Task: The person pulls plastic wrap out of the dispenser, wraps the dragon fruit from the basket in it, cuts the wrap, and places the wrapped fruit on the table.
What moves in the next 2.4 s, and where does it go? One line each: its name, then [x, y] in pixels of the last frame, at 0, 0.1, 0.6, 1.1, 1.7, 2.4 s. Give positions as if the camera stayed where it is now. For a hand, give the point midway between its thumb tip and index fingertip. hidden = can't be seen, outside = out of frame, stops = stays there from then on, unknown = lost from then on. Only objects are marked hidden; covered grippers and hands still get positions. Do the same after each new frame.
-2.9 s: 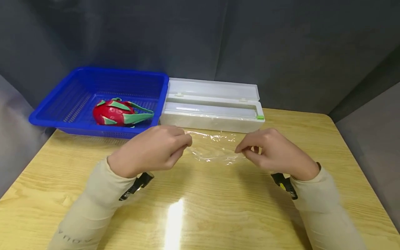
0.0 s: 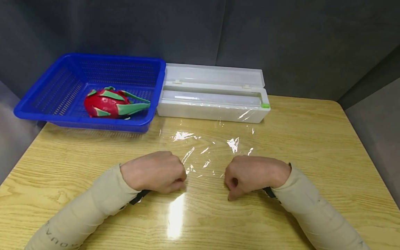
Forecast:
right hand: [241, 195] [240, 194] [237, 174] [246, 168] [247, 180] [252, 174]

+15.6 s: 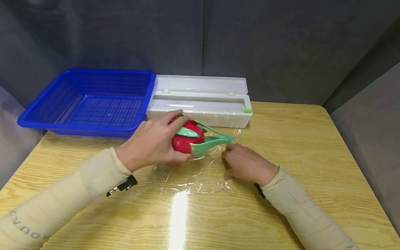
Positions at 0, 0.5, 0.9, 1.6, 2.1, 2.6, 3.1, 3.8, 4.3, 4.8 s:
red and green dragon fruit: [186, 137] [192, 144] [193, 148] [192, 149] [194, 150] [196, 152] stops
left hand: [198, 136] [202, 143] [203, 149] [202, 149] [203, 150] [205, 150] [207, 149] [204, 146] [200, 142] [199, 142]
right hand: [231, 171] [231, 173] [228, 171] [232, 173] [231, 172] [228, 176] [227, 180] [226, 180] stops

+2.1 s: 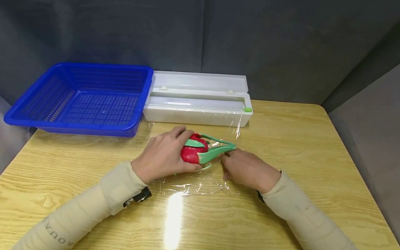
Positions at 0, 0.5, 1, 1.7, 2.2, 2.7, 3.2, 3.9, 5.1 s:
left hand: [203, 150] [204, 151] [207, 149] [204, 146] [200, 142] [199, 141] [192, 133] [178, 137] [163, 189]
right hand: [231, 172] [228, 176] [227, 181] [226, 181] [224, 180] [223, 180] [223, 179] [227, 181] [228, 190]

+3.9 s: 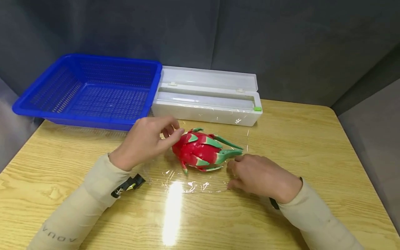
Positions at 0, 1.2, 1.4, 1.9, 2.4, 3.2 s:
clear plastic wrap sheet: [198, 166] [198, 166] [198, 166] [198, 165] [198, 161] [199, 157]
left hand: [187, 134] [170, 186] [167, 187] [163, 185] [160, 177] [160, 172]
right hand: [235, 180] [236, 190] [238, 192] [241, 188] [242, 182] [250, 176]

